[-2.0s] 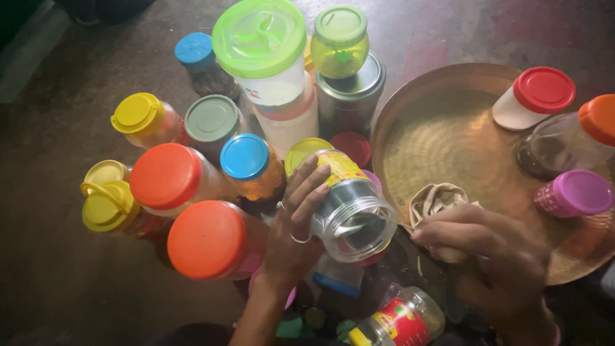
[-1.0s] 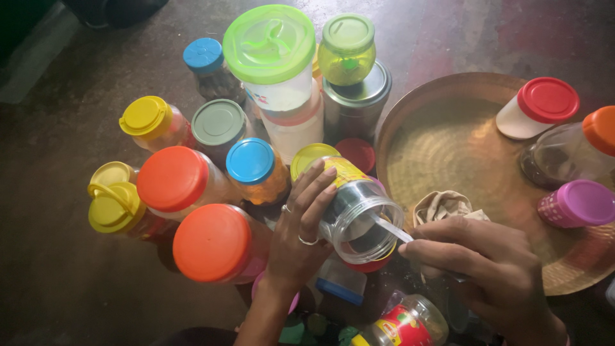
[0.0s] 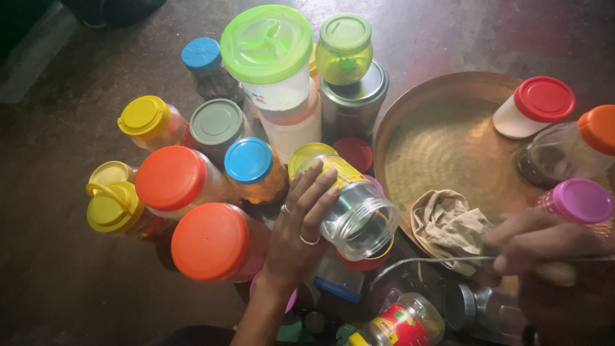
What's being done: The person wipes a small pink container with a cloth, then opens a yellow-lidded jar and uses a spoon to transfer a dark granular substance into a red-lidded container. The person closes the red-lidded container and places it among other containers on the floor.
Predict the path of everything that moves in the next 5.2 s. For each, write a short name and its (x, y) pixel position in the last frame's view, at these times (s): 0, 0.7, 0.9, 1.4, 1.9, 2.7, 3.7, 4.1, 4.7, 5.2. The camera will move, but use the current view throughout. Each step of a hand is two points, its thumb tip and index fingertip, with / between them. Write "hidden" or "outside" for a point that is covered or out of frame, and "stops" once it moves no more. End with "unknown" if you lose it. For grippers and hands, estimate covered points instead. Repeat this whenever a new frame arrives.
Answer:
clear jar with yellow label: (350, 207) (351, 209) (352, 209) (351, 209) (350, 207) (352, 209) (340, 202) stops
metal spoon: (461, 259) (399, 233) (397, 232) (396, 241) (422, 256) (395, 234) (415, 241) (469, 239) (424, 225) (386, 232)
left hand: (341, 215)/(335, 190) (345, 222)/(333, 189) (339, 220)/(332, 189) (340, 220)/(333, 189) (347, 220)/(332, 190) (331, 221)/(334, 189) (332, 214)/(321, 187) (341, 216)/(317, 189) (338, 212)/(322, 185) (331, 213)/(323, 183)
right hand: (518, 258)/(501, 248) (423, 266)/(414, 244) (423, 267)/(410, 243) (414, 277)/(408, 256) (451, 291)/(440, 266) (417, 266)/(405, 242) (452, 249)/(443, 243) (498, 232)/(480, 232) (457, 250)/(459, 238) (415, 264)/(400, 241)

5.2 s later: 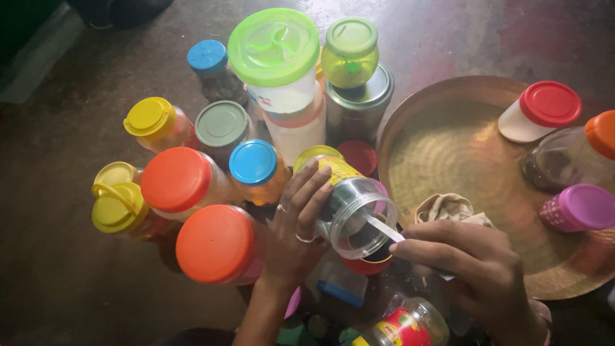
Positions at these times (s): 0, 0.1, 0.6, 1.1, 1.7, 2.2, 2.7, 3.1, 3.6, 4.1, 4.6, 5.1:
clear jar with yellow label: (347, 204) (346, 203) (337, 199) (329, 194) (342, 199) (337, 206) (339, 206) (350, 216) (357, 220) stops
metal spoon: (391, 234) (394, 236) (416, 242) (445, 255) (415, 239) (461, 230) (399, 229) (408, 226) (403, 239) (422, 247) (404, 243) (398, 241)
left hand: (335, 214)/(329, 184) (339, 214)/(327, 183) (327, 216)/(319, 179) (330, 209)/(308, 174) (322, 220)/(321, 179) (346, 216)/(309, 182) (346, 215)/(312, 171) (362, 232)/(332, 181) (363, 248)/(337, 185) (361, 240)/(335, 184) (360, 237)/(334, 183) (358, 234)/(333, 184)
right hand: (420, 267)/(406, 242) (418, 265)/(410, 245) (450, 269)/(444, 245) (485, 263)/(481, 252) (454, 258)/(452, 246) (505, 236)/(503, 237) (413, 255)/(411, 233) (420, 250)/(423, 230) (414, 265)/(412, 239) (446, 271)/(441, 249) (420, 274)/(411, 246) (414, 271)/(405, 245)

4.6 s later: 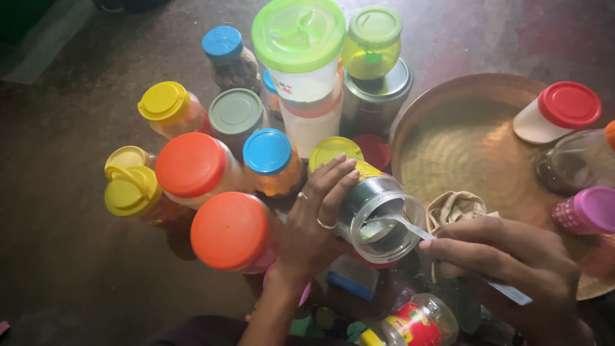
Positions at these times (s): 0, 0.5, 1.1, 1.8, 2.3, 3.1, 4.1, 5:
metal spoon: (426, 236) (418, 234) (415, 235) (451, 247) (428, 231) (417, 232) (435, 242) (461, 251)
left hand: (375, 230)/(355, 173) (372, 227)/(354, 174) (372, 223)/(356, 171) (363, 210)/(365, 178) (374, 217)/(364, 175) (372, 219)/(362, 175) (357, 204)/(357, 174) (366, 211)/(351, 170)
right hand: (440, 268)/(434, 239) (432, 265)/(426, 239) (432, 267)/(420, 240) (478, 270)/(468, 250) (447, 256)/(442, 232) (427, 260)/(418, 235) (441, 261)/(443, 247) (487, 264)/(481, 259)

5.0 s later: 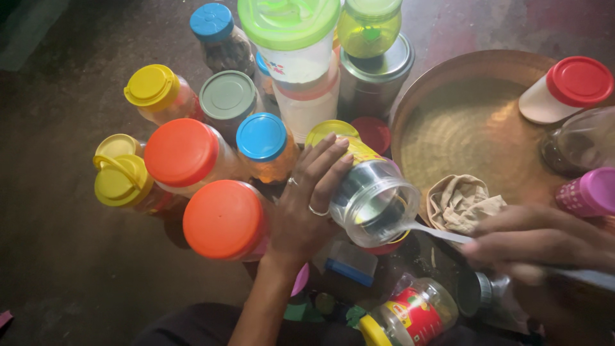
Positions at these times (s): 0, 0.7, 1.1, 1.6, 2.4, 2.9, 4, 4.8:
clear jar with yellow label: (365, 191) (325, 160) (353, 177) (352, 178) (445, 223) (358, 212) (312, 182) (326, 187)
metal spoon: (466, 241) (531, 157) (495, 177) (488, 179) (434, 139) (394, 166) (435, 186) (383, 211)
left hand: (365, 199)/(349, 156) (362, 198)/(326, 147) (375, 203)/(323, 148) (371, 208)/(318, 149) (409, 269)/(399, 174) (285, 184)/(364, 170) (248, 164)/(286, 136) (257, 162)/(296, 130)
right hand: (493, 255)/(487, 250) (556, 225)/(547, 218) (560, 220)/(548, 215) (579, 215)/(561, 211) (509, 188)/(481, 188) (460, 216)/(437, 202) (576, 210)/(516, 213) (408, 234)/(406, 223)

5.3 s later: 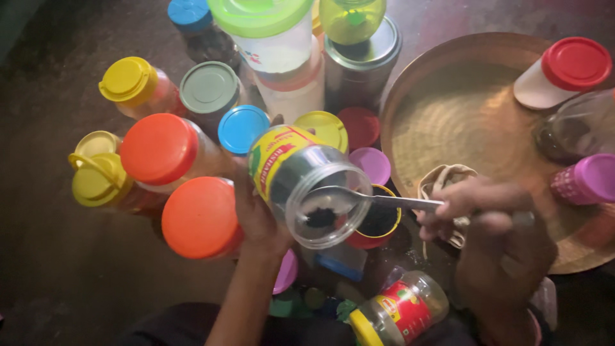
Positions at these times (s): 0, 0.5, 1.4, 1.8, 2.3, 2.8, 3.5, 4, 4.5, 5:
clear jar with yellow label: (309, 185) (323, 198) (321, 193) (320, 192) (319, 190) (309, 185) (288, 172) (304, 170) (336, 182) (337, 198)
metal spoon: (394, 201) (422, 237) (397, 233) (394, 234) (396, 238) (416, 242) (375, 230) (368, 192) (388, 193) (366, 214)
left hand: (231, 156)/(280, 119) (238, 164)/(292, 125) (238, 162)/(289, 124) (238, 161)/(289, 122) (237, 161)/(286, 122) (225, 164)/(271, 121) (222, 159)/(264, 125) (235, 155)/(269, 123) (271, 156)/(305, 132) (267, 160)/(319, 149)
right hand: (489, 217)/(453, 205) (466, 286)/(455, 268) (437, 274)/(426, 255) (441, 266)/(428, 254) (449, 271)/(431, 259) (482, 278)/(493, 272) (393, 270)/(387, 251) (393, 226)/(380, 209) (416, 228)/(393, 203) (407, 226)/(397, 216)

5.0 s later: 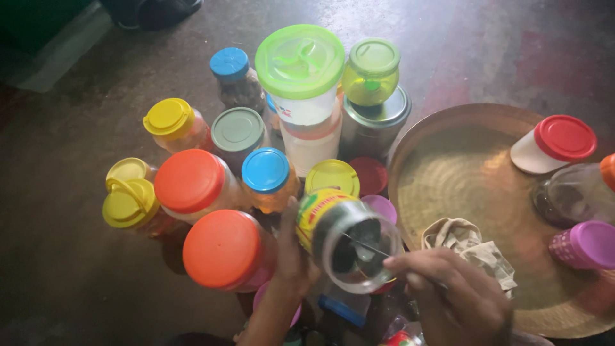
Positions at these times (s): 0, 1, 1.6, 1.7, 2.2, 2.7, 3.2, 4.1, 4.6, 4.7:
clear jar with yellow label: (346, 238) (289, 207) (303, 205) (308, 200) (295, 197) (310, 231) (336, 233) (375, 254) (377, 249) (377, 249)
metal spoon: (377, 252) (503, 206) (427, 236) (426, 236) (414, 215) (414, 215) (414, 215) hidden hidden hidden
yellow lid holding dark granules: (383, 268) (383, 268) (383, 268) (383, 268) (383, 268) (387, 252) (447, 231) (426, 216) (441, 194) (438, 194)
left hand: (287, 198)/(333, 193) (252, 201)/(301, 186) (256, 196)/(293, 180) (257, 200)/(292, 182) (259, 200)/(296, 183) (271, 202)/(317, 186) (349, 284)/(319, 214) (378, 309)/(353, 213) (367, 296)/(368, 188) (371, 296)/(368, 187)
right hand: (409, 267)/(402, 257) (495, 234)/(494, 230) (426, 264)/(432, 249) (424, 272)/(427, 249) (388, 288)/(386, 215) (385, 283)/(380, 217) (431, 260)/(447, 192) (394, 246)/(442, 173) (412, 229)/(459, 168) (412, 230)/(458, 168)

